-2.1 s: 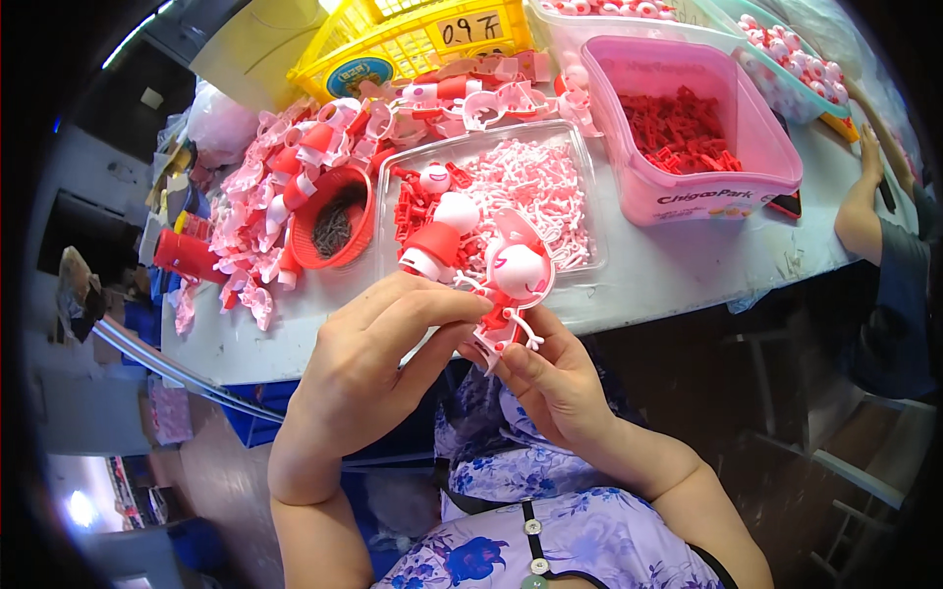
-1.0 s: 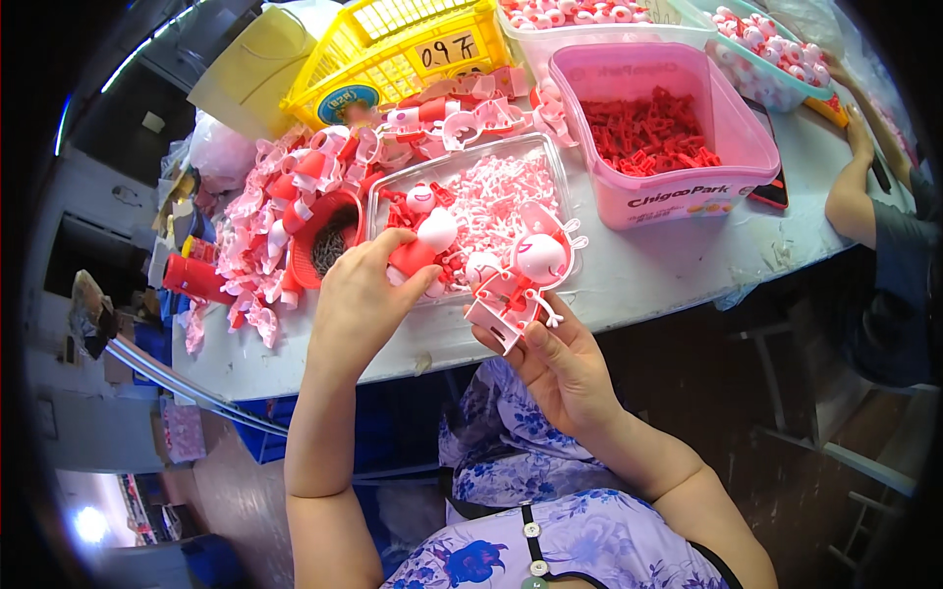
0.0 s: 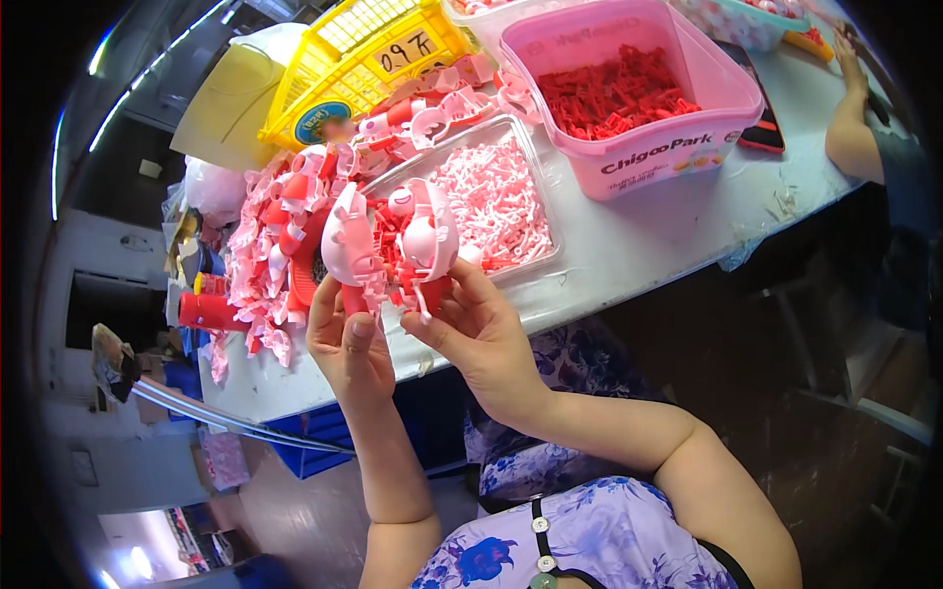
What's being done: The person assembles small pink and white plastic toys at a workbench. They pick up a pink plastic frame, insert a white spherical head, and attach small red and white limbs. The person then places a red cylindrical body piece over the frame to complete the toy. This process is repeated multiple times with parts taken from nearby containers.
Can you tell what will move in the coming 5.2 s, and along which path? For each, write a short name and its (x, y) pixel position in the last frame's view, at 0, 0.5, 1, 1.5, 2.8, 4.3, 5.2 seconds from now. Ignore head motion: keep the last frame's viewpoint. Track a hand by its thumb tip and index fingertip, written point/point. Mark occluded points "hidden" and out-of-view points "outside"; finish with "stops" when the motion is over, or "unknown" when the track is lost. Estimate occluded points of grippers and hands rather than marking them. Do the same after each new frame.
pink and red pig toy half with face and arms: (426, 258) (420, 254) (423, 255) (445, 250) (482, 395) (562, 485) (558, 485)
pink and red pig toy back shell: (352, 262) (355, 257) (373, 255) (414, 259) (474, 378) (563, 477) (558, 476)
left hand: (354, 323)/(336, 262) (360, 318)/(338, 261) (383, 311)/(351, 254) (423, 316)/(372, 254) (496, 430)/(451, 380) (559, 509)/(550, 468) (558, 505)/(550, 466)
right hand: (413, 321)/(424, 253) (410, 321)/(423, 246) (413, 316)/(427, 245) (430, 312)/(435, 246) (517, 415)/(522, 300) (571, 502)/(563, 465) (576, 494)/(565, 468)

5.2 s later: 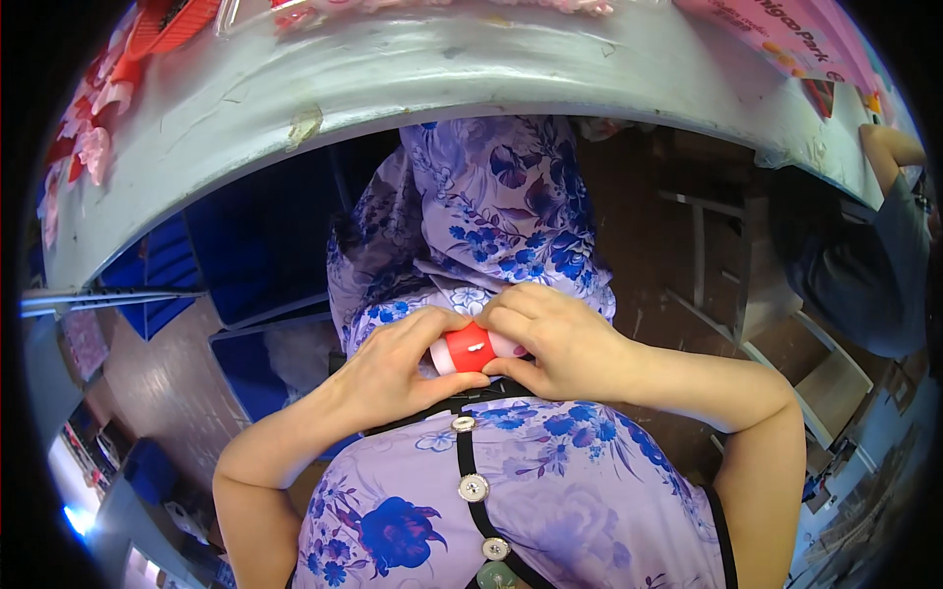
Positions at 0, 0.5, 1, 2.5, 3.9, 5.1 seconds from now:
pink and red pig toy half with face and arms: (477, 352) (524, 239) (541, 239) (497, 318) (490, 306) (509, 206)
pink and red pig toy back shell: (473, 337) hidden hidden (470, 318) (468, 302) hidden
left hand: (477, 381)/(465, 322) (490, 284)/(488, 240) (514, 286)/(501, 240) (467, 360)/(466, 307) (443, 334)/(444, 284) (471, 261)/(461, 220)
right hand: (499, 365)/(489, 328) (567, 200)/(515, 182) (567, 197)/(519, 183) (488, 364)/(483, 296) (485, 345)/(486, 280) (520, 232)/(490, 209)

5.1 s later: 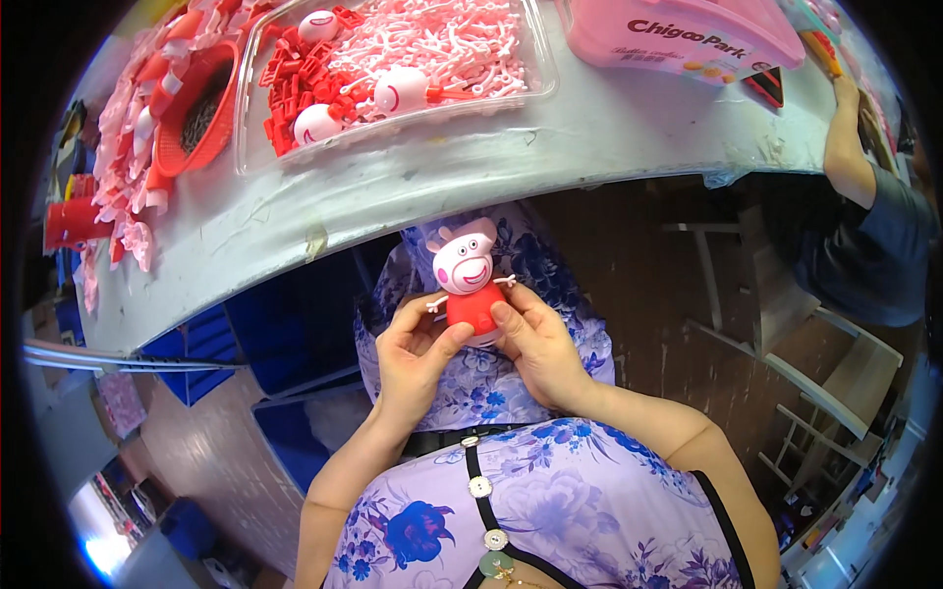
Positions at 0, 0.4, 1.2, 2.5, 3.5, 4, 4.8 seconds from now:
pink and red pig toy half with face and arms: (470, 287) (482, 287) (430, 207) hidden hidden hidden hidden
pink pig toy frame with ring opening: hidden hidden hidden hidden (499, 343) (526, 285) (525, 214)
left hand: (465, 329)/(455, 295) (478, 330)/(459, 286) (418, 282)/(415, 210) outside (419, 320)/(453, 289) unknown
right hand: (499, 301)/(476, 283) (515, 300)/(486, 278) (483, 296)/(456, 203) (495, 286)/(479, 274) (522, 280)/(432, 344) (572, 237)/(474, 269) (567, 202)/(468, 203)

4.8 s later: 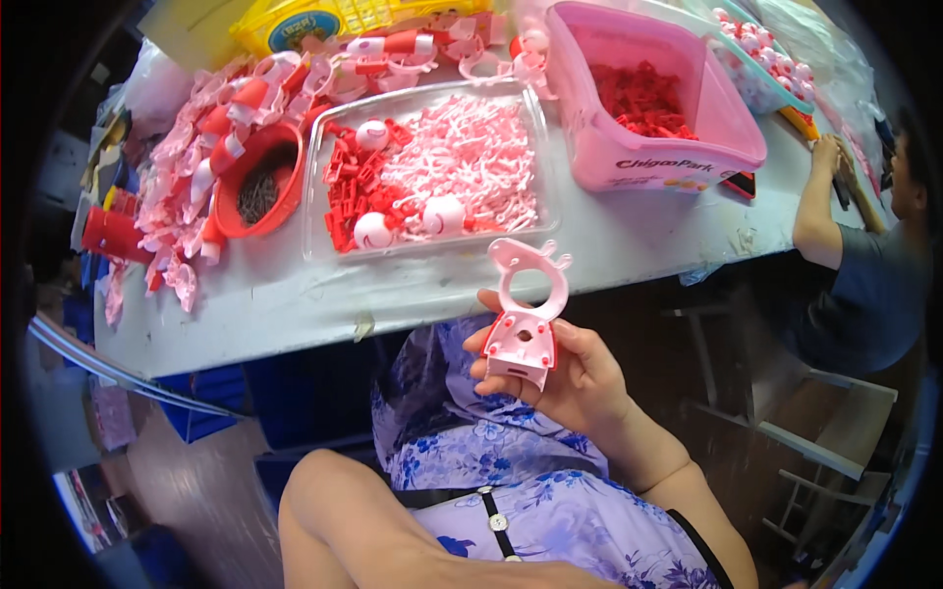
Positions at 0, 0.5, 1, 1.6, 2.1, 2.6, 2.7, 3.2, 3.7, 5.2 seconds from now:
small red plastic insert: hidden hidden hidden (392, 199) (380, 178) (378, 161) (376, 162) (391, 162) hidden hidden
left hand: outside (335, 238)/(358, 223) (391, 214)/(385, 200) (386, 214)/(382, 203) (364, 176)/(369, 175) (371, 171)/(367, 164) (375, 179)/(369, 169) (364, 174)/(371, 155) (479, 346)/(511, 327) (496, 353)/(517, 337)
right hand: (558, 311)/(484, 310) (550, 308)/(492, 299) (564, 327)/(508, 299) (553, 335)/(498, 310) stops

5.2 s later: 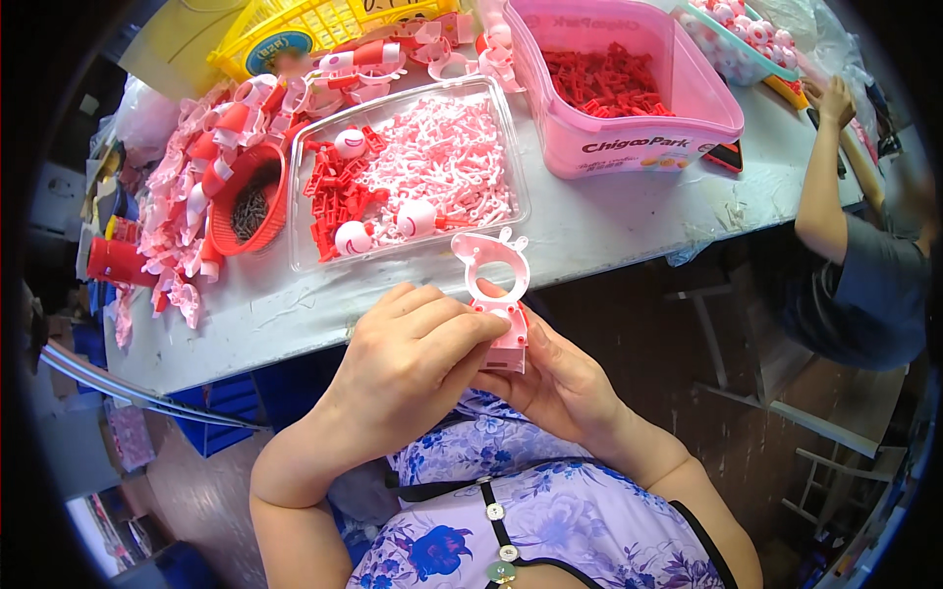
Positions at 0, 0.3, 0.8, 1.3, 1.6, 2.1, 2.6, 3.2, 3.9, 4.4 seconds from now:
pink pig toy frame with ring opening: (498, 305) (506, 309) (509, 311) (513, 310) (496, 323) (476, 333) (482, 311) (473, 328) (461, 327) (436, 340)
small red plastic insert: hidden (503, 331) (509, 332) (513, 329) (498, 342) (479, 352) (489, 328) (479, 346) (467, 341) (449, 356)
white ball head with red stem: (417, 219) (417, 219) (418, 217) (377, 217) (315, 336) (308, 375) (304, 369) (294, 383) (295, 367) (290, 358)
left hand: (481, 345)/(498, 328) (472, 326)/(488, 307) (423, 228)/(421, 195) (391, 232)/(386, 199) (340, 351)/(306, 315) (319, 377)/(294, 367) (314, 365)/(303, 361) (313, 388)/(284, 369) (310, 367)/(290, 356) (291, 355)/(290, 335)
right hand: (536, 316)/(480, 287) (543, 319)/(483, 291) (551, 324)/(493, 293) (551, 321)/(495, 292) (534, 331)/(481, 303) (509, 339)/(461, 316) (527, 319)/(471, 303) (520, 332)/(462, 325) (506, 327)/(447, 316) (489, 334)/(432, 332)

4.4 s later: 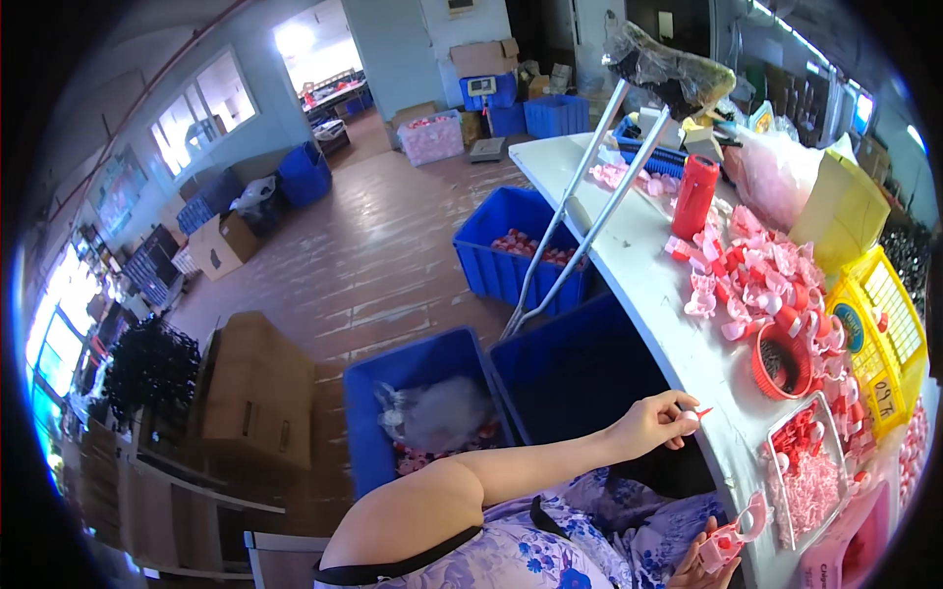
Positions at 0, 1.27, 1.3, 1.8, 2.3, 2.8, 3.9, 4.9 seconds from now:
pink pig toy frame with ring opening: (732, 536) (731, 536) (732, 539) (733, 534) (724, 538) (716, 545) (717, 542) (712, 536)
small red plastic insert: (722, 546) hidden hidden hidden hidden (706, 551) (709, 548) (702, 544)
white ball head with red stem: (688, 420) (683, 417) (684, 419) (686, 424) (692, 422) (726, 454) (735, 452) (667, 419)
left hand: (694, 423)/(696, 412) (691, 419)/(698, 410) (691, 422)/(699, 412) (691, 431)/(700, 415) (692, 428)/(703, 404) (714, 478)/(740, 443) (733, 464)/(754, 440) (668, 433)/(671, 408)
right hand: (743, 564)/(739, 532) (745, 555)/(734, 534) (745, 557)/(734, 537) (743, 559)/(738, 532) (732, 563)/(721, 528) (722, 564)/(711, 531) (726, 561)/(716, 527) (719, 556)/(711, 522)

